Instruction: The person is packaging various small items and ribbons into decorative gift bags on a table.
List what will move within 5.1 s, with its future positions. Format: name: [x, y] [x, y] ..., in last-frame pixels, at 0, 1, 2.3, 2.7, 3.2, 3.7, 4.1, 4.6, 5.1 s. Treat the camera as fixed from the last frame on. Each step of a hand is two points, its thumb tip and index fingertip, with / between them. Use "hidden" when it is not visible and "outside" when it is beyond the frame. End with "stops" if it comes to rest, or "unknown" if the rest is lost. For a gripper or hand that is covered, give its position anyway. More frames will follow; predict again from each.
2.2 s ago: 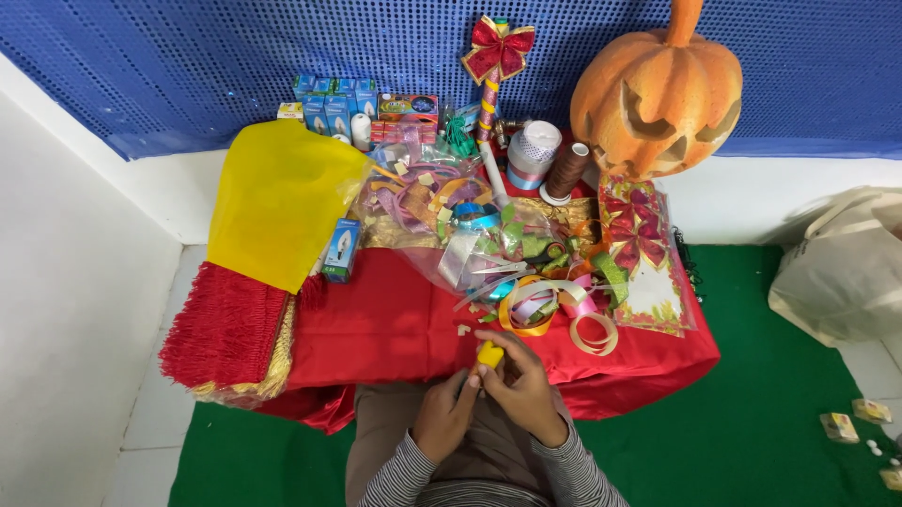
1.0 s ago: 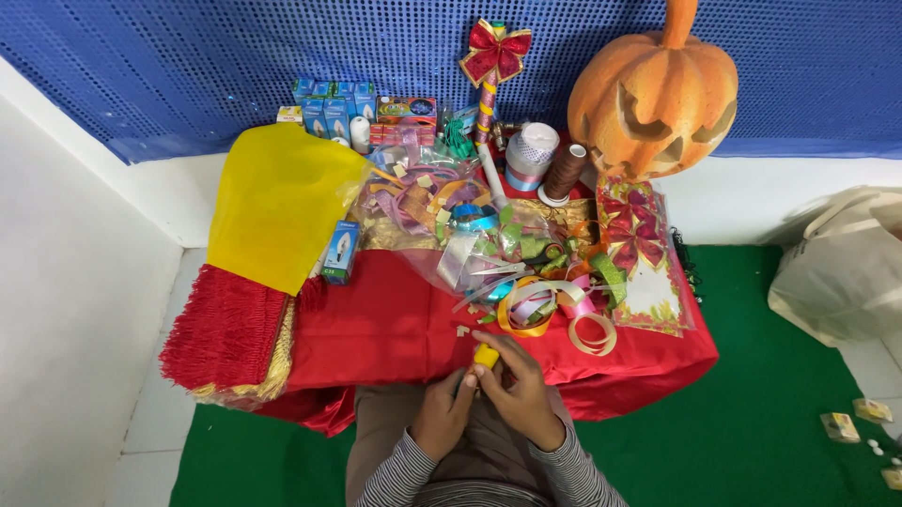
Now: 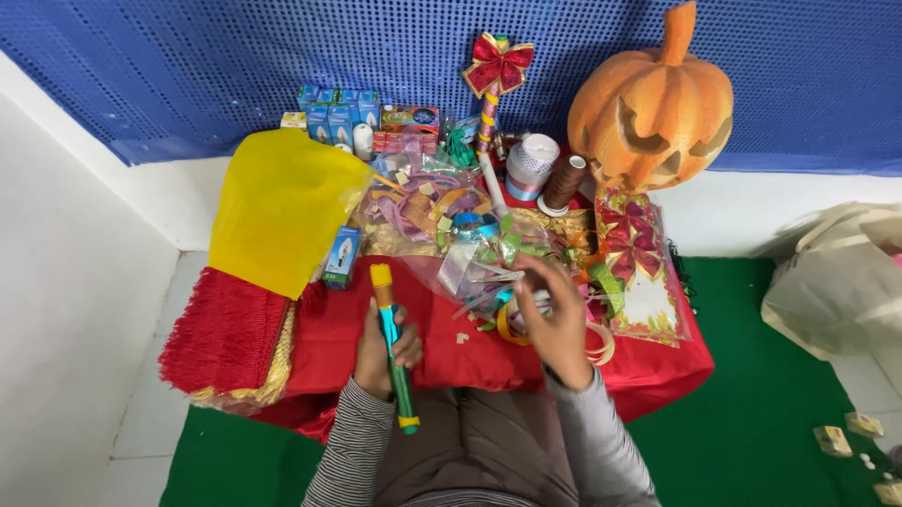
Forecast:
green and blue ribbon-wrapped stick with yellow tip: [395, 348] [401, 346] [428, 350] [430, 359] [433, 364] [440, 365] stops
left hand: [363, 299]/[396, 319] [374, 294]/[408, 315] [425, 305]/[445, 331] [449, 311]/[454, 335] [451, 322]/[450, 345] stops
right hand: [515, 284]/[517, 256] [422, 218]/[427, 211] [467, 235]/[461, 237] [478, 292]/[478, 293] [464, 318]/[463, 316] [465, 310]/[464, 311] [472, 316]/[467, 316] [468, 316]/[465, 316] [464, 321]/[465, 314]

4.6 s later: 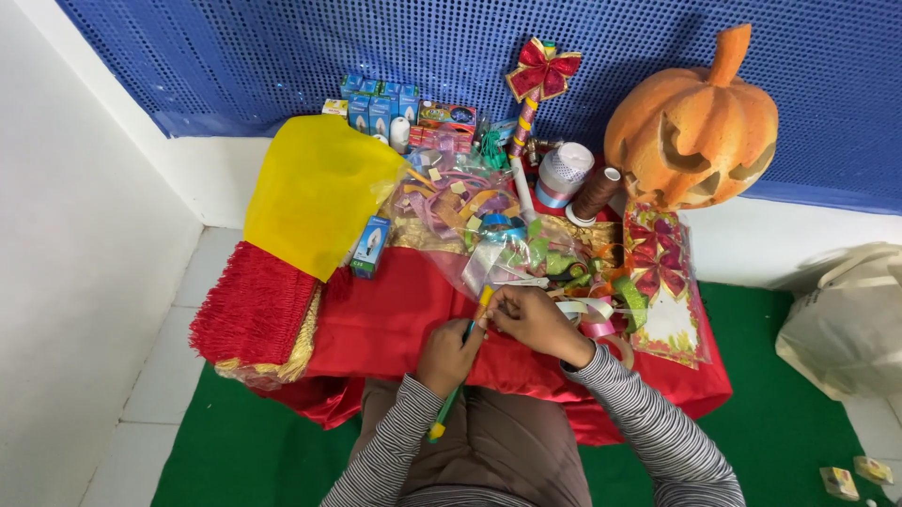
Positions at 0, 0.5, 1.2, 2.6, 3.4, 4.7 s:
green and blue ribbon-wrapped stick with yellow tip: [462, 362] [463, 363] [464, 362] [458, 361] [439, 357] [461, 347]
left hand: [482, 325]/[473, 341] [483, 323]/[473, 340] [486, 326]/[472, 340] [473, 320]/[465, 346] [441, 306]/[458, 329] [457, 316]/[458, 307]
right hand: [495, 315]/[492, 315] [491, 320]/[492, 314] [492, 312]/[500, 292] [476, 316]/[472, 292] [491, 300]/[478, 268] [594, 293]/[580, 266]

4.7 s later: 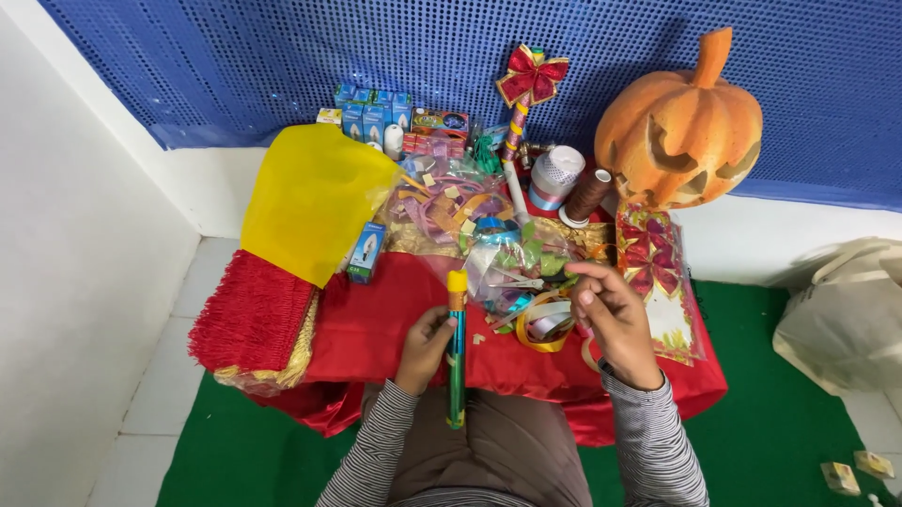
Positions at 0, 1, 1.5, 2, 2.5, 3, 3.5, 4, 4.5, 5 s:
green and blue ribbon-wrapped stick with yellow tip: [457, 349] [424, 353] [420, 353] [419, 353] [426, 354] [431, 356] [431, 362] stops
left hand: [452, 319]/[453, 309] [407, 309]/[425, 297] [404, 295]/[428, 308] [408, 306]/[424, 313] [412, 310]/[429, 306] [430, 304]/[441, 298] [432, 309]/[449, 301] [403, 304]/[445, 314] [411, 305]/[443, 320] [416, 312]/[431, 295]
right hand: [584, 292]/[570, 265] [574, 298]/[558, 277] [574, 300]/[557, 282] [575, 300]/[560, 283] [595, 289]/[577, 272] [621, 278]/[605, 261] [565, 295]/[549, 277] [455, 320]/[446, 301] [441, 318]/[438, 307] [440, 324]/[442, 313]

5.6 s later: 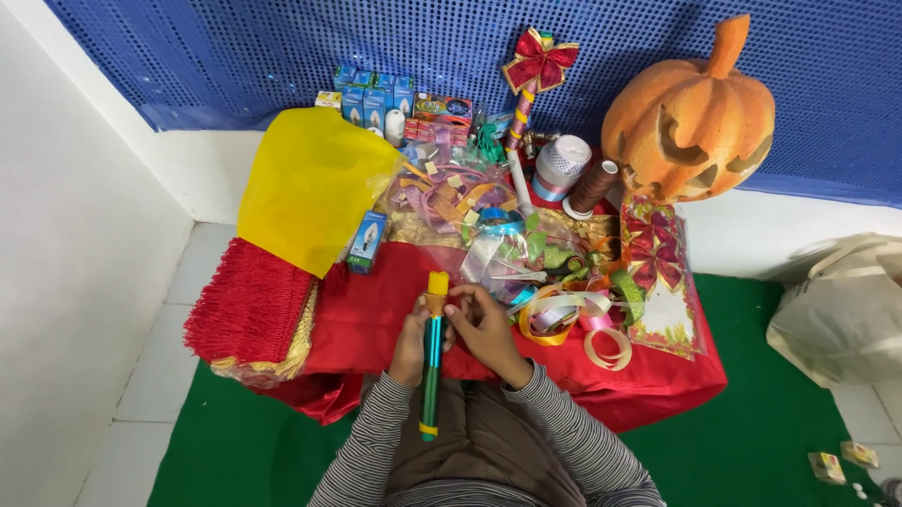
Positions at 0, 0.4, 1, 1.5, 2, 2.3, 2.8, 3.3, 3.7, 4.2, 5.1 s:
left hand: [424, 307]/[439, 291] [447, 311]/[440, 280] [448, 312]/[443, 280] [421, 297]/[433, 281] [430, 300]/[433, 278] [429, 309]/[432, 280] [432, 305]/[433, 281] [433, 303]/[436, 278] [433, 300]/[436, 278] [433, 301]/[435, 278] [430, 304]/[424, 276]
right hand: [451, 307]/[452, 293] [450, 311]/[460, 286] [465, 301]/[471, 283] [475, 310]/[472, 289] [459, 314]/[457, 301] [453, 314]/[459, 294] [458, 306]/[461, 302] [464, 303]/[465, 304] [465, 304]/[465, 304] [467, 306]/[466, 308] [465, 314]/[463, 307]

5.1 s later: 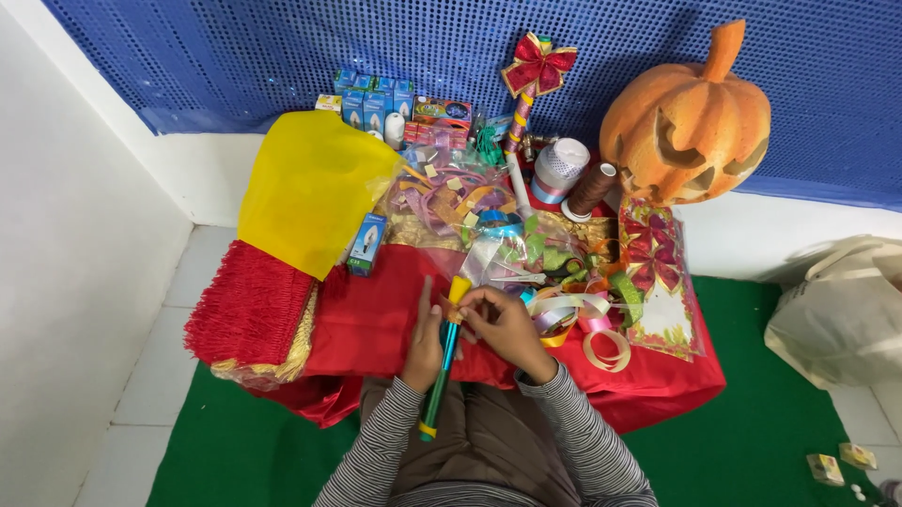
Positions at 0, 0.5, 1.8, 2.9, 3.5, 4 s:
left hand: [430, 306]/[425, 278] [435, 306]/[436, 291] [436, 305]/[445, 301] [435, 303]/[448, 305] [434, 301]/[452, 305] [451, 312]/[450, 305]
right hand: [465, 316]/[464, 309] [462, 314]/[462, 304] [465, 316]/[472, 298] stops

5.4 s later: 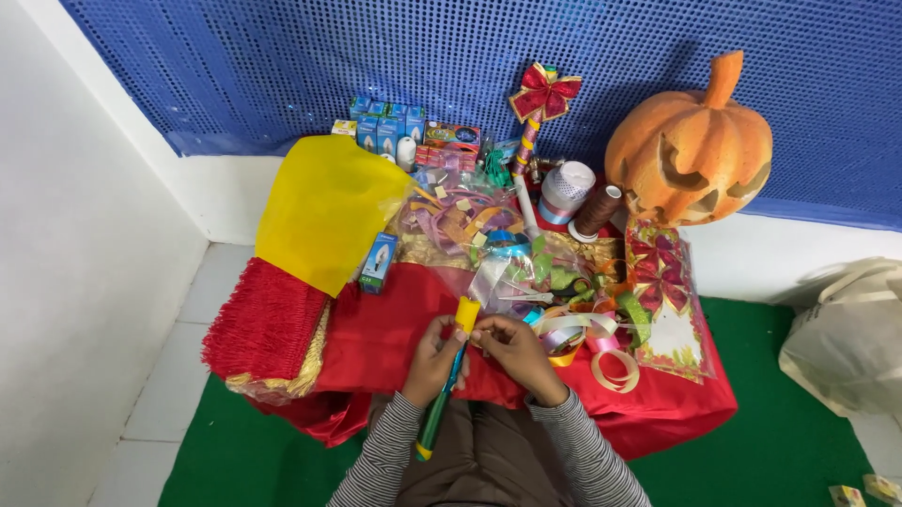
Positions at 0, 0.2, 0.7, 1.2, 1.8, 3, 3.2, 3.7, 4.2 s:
green and blue ribbon-wrapped stick with yellow tip: [447, 379] [447, 379] [449, 377] [458, 374] [466, 373] stops
left hand: [459, 332]/[459, 321] [459, 331]/[457, 322] [448, 329]/[452, 311] [466, 339]/[454, 303] [484, 346]/[481, 318] [481, 347]/[470, 319] [479, 347]/[467, 318] [480, 339]/[477, 339] [484, 345]/[477, 338]
right hand: [473, 334]/[471, 335] [482, 337]/[480, 338] [501, 338]/[498, 339] [494, 331]/[490, 337] [495, 325]/[486, 331] [478, 334]/[478, 328] stops

